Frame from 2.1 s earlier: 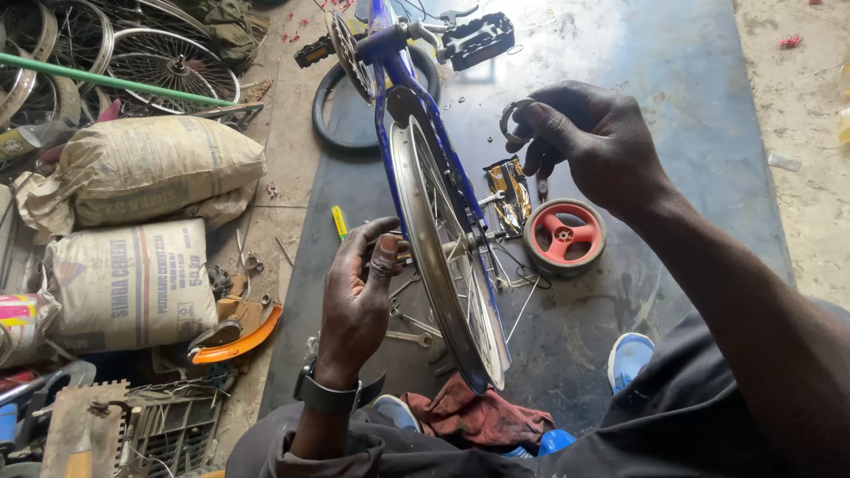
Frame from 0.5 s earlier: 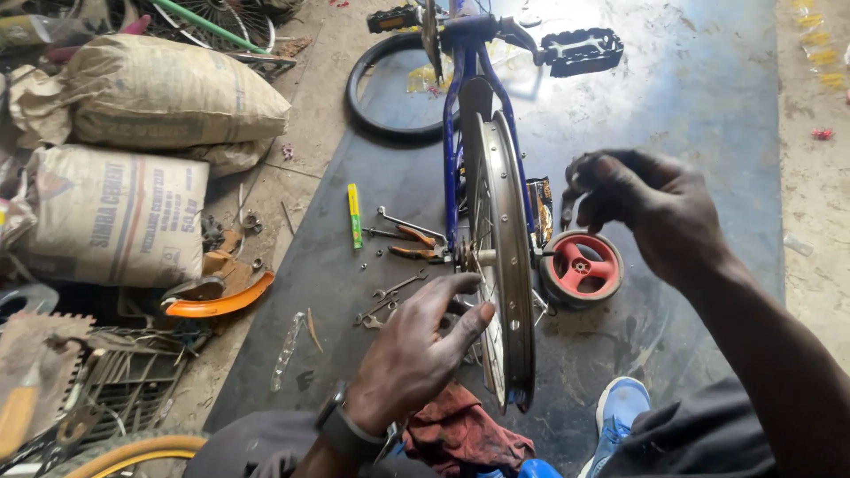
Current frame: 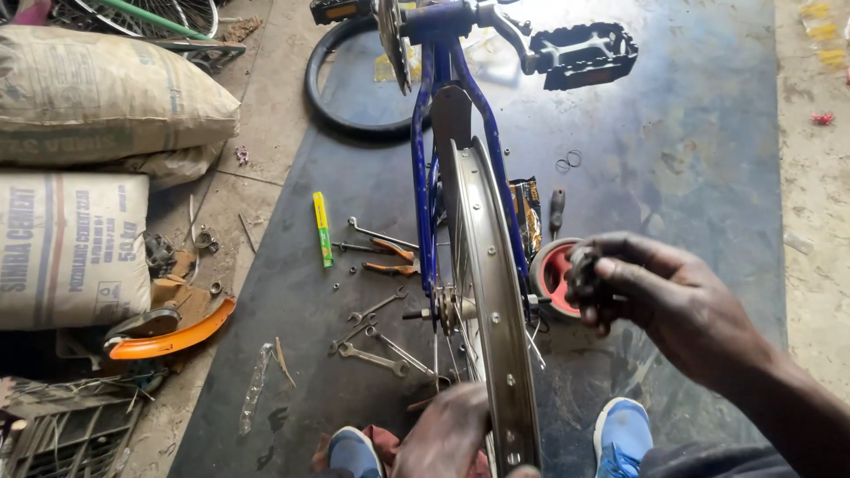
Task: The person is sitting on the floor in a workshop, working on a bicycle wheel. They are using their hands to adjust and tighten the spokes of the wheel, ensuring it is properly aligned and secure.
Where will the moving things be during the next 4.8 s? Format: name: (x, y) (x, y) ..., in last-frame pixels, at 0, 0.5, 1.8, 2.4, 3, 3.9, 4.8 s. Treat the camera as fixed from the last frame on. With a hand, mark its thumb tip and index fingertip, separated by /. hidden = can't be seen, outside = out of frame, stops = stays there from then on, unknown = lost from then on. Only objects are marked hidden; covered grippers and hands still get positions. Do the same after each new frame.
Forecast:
silver spoked bicycle wheel without tire: (491, 312) (495, 299) (519, 363) (506, 331) (546, 360) stops
small round metal spoke wrench: (584, 272) (560, 280) (566, 240) (584, 234) (588, 232) (593, 229) (593, 237)
left hand: (538, 466)/(508, 388) (515, 440)/(499, 377) (532, 473)/(532, 406) outside (522, 452)/(522, 406) (515, 433)/(501, 422) (509, 423)/(486, 453)
right hand: (602, 270)/(574, 261) (573, 274)/(550, 273) (578, 235)/(563, 229) (597, 229)/(573, 226) (601, 229)/(579, 227) (607, 227)/(583, 222) (607, 237)/(584, 235)

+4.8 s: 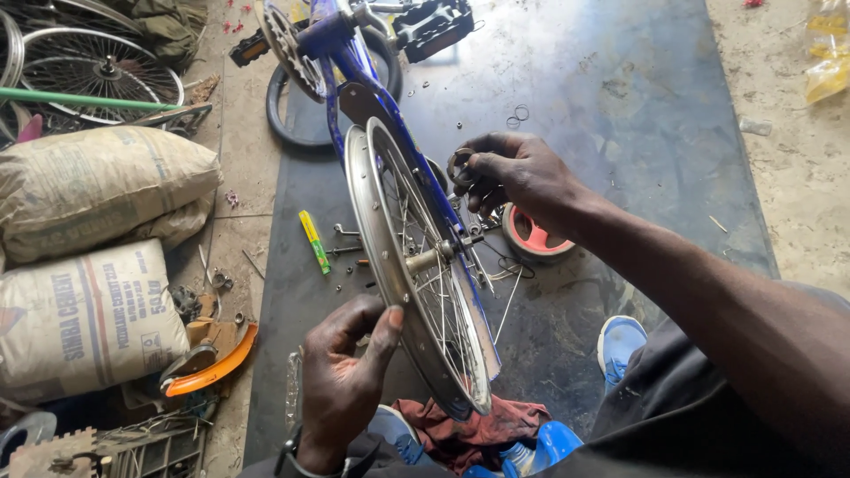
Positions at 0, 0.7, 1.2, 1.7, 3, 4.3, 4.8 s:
silver spoked bicycle wheel without tire: (417, 263) (434, 259) (444, 258) (426, 266) (391, 272) (384, 277) (395, 271)
small round metal spoke wrench: (461, 166) (458, 156) (434, 162) (404, 142) (421, 220) (422, 224) (411, 209)
left hand: (396, 312)/(392, 340) (379, 275)/(367, 246) (400, 252)/(360, 195) (400, 287)/(395, 296) (406, 310)/(401, 274) (404, 325)/(383, 273) (401, 308)/(360, 244)
right hand: (470, 162)/(455, 166) (462, 151)/(446, 157) (435, 151)/(425, 158) (414, 134)/(400, 144) (433, 212)/(416, 208) (434, 213)/(420, 209) (427, 201)/(409, 202)

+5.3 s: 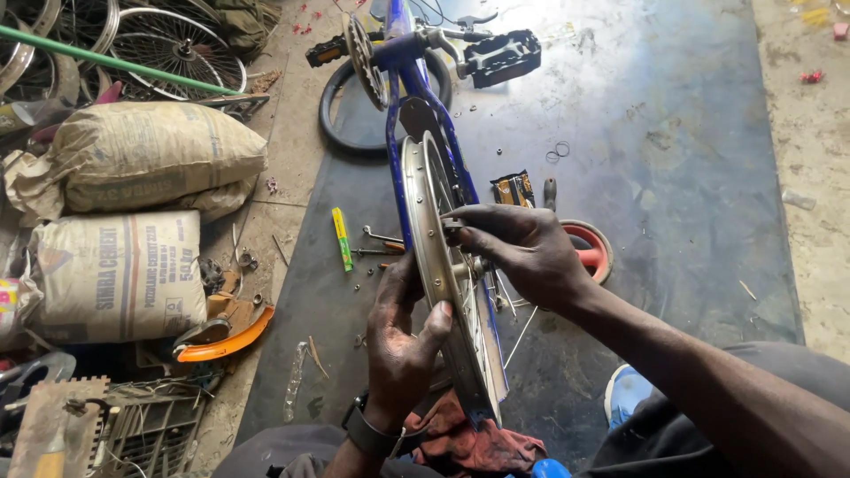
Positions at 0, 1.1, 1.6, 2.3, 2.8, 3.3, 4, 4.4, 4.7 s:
silver spoked bicycle wheel without tire: (452, 276) (467, 271) (458, 275) (444, 281) (437, 288) (461, 272) (465, 274) (469, 272) (470, 270)
small round metal spoke wrench: (453, 228) (453, 222) (450, 223) (443, 222) (443, 209) (442, 198) (438, 190) (427, 187) (432, 187)
left hand: (443, 303)/(434, 247) (436, 281)/(412, 234) (442, 281)/(424, 226) (435, 273)/(420, 219) (431, 275)/(421, 230) (431, 253)/(417, 218) (417, 217)/(420, 192) (421, 213)/(431, 187) (426, 213)/(428, 180)
right hand: (461, 236)/(446, 214) (450, 233)/(443, 208) (442, 235)/(440, 214) (436, 227)/(429, 206) (436, 223)/(423, 208) (442, 200)/(430, 182) (441, 192)/(433, 180) (431, 181)/(419, 176) (435, 182)/(421, 175)

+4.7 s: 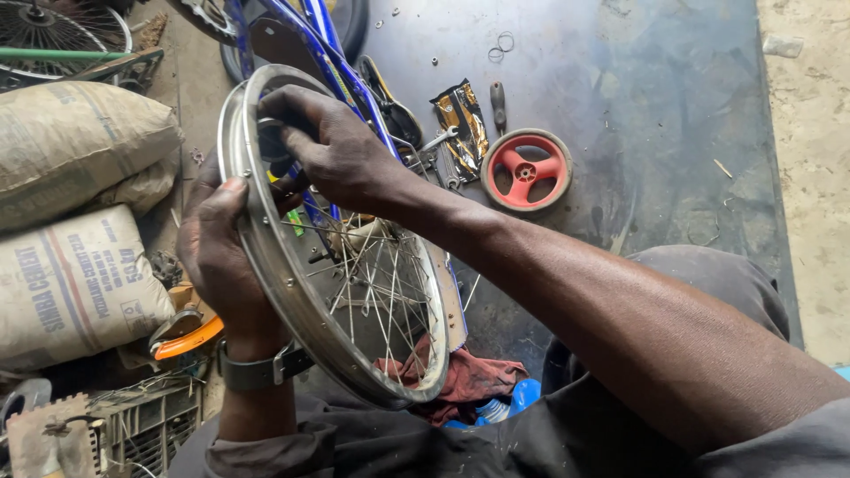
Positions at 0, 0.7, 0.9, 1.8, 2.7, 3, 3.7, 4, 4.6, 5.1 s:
silver spoked bicycle wheel without tire: (333, 239) (291, 265) (291, 266) (271, 273) (258, 282) (257, 285) (256, 282) (256, 285) (269, 283) (260, 294)
small round metal spoke wrench: (274, 138) (275, 162) (270, 173) hidden hidden hidden hidden hidden hidden hidden
left hand: (238, 184)/(244, 134) (224, 229)/(232, 172) (236, 241)/(235, 170) (266, 283)/(218, 212) (253, 312)/(235, 221) (250, 318)/(241, 222) (237, 299)/(243, 215) (250, 304)/(239, 198) (265, 296)/(243, 214) (250, 298)/(206, 223)
right hand: (276, 131)/(252, 126) (281, 179)/(249, 144) (275, 202)/(241, 166) (291, 218)/(277, 181) (303, 218)/(270, 174) (295, 224)/(271, 188) (267, 254)/(263, 207) (293, 219)/(277, 214) (289, 208)/(261, 176) (295, 195)/(312, 184)

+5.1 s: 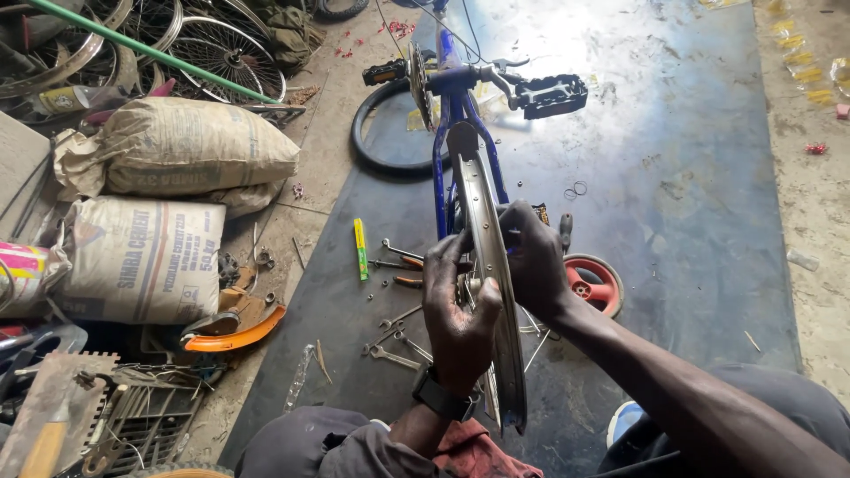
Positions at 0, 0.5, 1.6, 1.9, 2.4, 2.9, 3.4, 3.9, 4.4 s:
silver spoked bicycle wheel without tire: (491, 284) (489, 285) (491, 288) (493, 291) (512, 288) (506, 283) (516, 280) (523, 280) (518, 287)
small round metal spoke wrench: hidden hidden (498, 212) (509, 243) (516, 258) (509, 257) (503, 252) (521, 253) (508, 253)
left hand: (492, 283)/(469, 228) (497, 282)/(483, 221) (492, 296)/(478, 253) (489, 301)/(467, 244) (490, 262)/(493, 265) (486, 254)/(485, 263) (486, 246)/(484, 258) (485, 232)/(481, 240) (489, 244)/(484, 240)
right hand: (483, 235)/(499, 232) (490, 240)/(477, 213) (501, 212)/(504, 209) (512, 256)/(511, 248) (507, 272)/(504, 256) (510, 255)/(495, 245) (505, 252)/(491, 241) (518, 258)/(510, 231) (510, 249)/(490, 236)

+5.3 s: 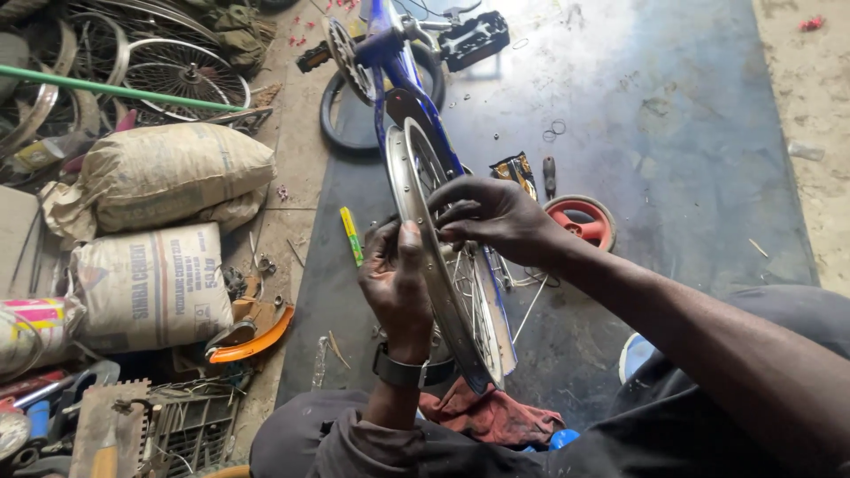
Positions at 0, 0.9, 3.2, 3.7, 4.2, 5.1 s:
silver spoked bicycle wheel without tire: (445, 258) (424, 264) hidden (441, 269) (429, 300) (439, 284)
small round metal spoke wrench: (442, 226) hidden hidden hidden hidden (443, 194)
left hand: (408, 224)/(416, 224) (417, 261)/(416, 242) unknown
right hand: (438, 233)/(425, 202) (440, 244)/(410, 226) (429, 257)/(404, 226) (433, 247)/(440, 229) (450, 239)/(446, 216) (439, 201)/(448, 195)

